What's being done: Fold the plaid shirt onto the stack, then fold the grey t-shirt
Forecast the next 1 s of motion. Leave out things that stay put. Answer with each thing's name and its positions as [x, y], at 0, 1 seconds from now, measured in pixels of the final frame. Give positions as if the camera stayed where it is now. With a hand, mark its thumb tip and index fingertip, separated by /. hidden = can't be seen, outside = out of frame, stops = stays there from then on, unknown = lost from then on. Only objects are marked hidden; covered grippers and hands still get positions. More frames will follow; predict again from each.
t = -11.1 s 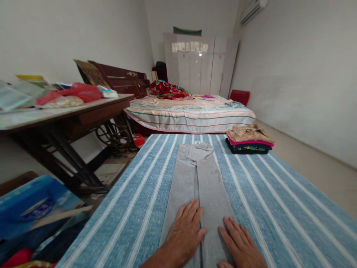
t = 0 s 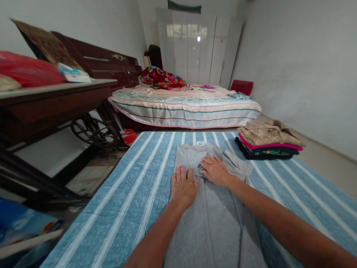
grey t-shirt: [211, 207] outside
left hand: [196, 180]/[190, 170] outside/[218, 263]
right hand: [201, 170]/[201, 165] outside

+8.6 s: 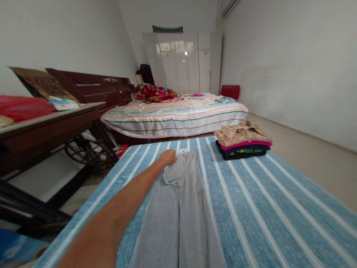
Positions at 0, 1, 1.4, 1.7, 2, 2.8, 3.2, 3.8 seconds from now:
grey t-shirt: [180, 210] [183, 223] [183, 245] [180, 264] [184, 263] [184, 260] [185, 264] outside
left hand: [178, 157]/[175, 157] [188, 167]/[188, 165] [189, 196]/[192, 192] [177, 203]/[179, 201] [185, 189]/[183, 191] [185, 192]/[180, 182] [185, 203]/[180, 186] [193, 255]/[187, 216]

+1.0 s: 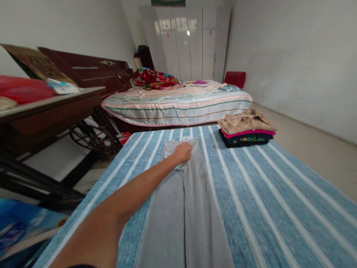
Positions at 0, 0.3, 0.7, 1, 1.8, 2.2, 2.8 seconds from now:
grey t-shirt: [185, 203] [186, 219] [183, 233] [187, 233] [187, 230] [188, 233] [185, 244]
left hand: [190, 154]/[190, 152] [191, 179]/[193, 176] [180, 185]/[182, 183] [187, 173]/[185, 175] [187, 176]/[182, 167] [187, 185]/[182, 171] [195, 226]/[189, 196]

